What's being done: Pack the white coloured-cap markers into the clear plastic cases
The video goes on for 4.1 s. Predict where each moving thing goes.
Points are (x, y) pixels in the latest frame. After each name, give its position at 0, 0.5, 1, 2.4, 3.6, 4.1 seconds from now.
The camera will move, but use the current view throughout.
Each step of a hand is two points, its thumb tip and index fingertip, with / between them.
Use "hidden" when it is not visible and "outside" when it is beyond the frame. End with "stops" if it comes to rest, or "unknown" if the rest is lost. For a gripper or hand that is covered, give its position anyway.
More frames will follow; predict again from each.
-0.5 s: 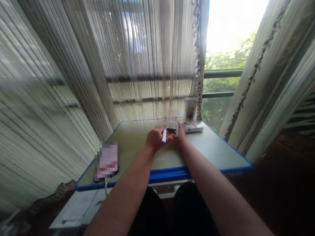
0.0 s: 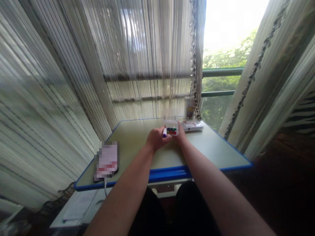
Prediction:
left hand: (169, 134)/(167, 128) (169, 129)/(166, 124) (165, 128)/(163, 126) (167, 131)/(165, 126) (164, 129)/(165, 127) (159, 125)/(158, 122)

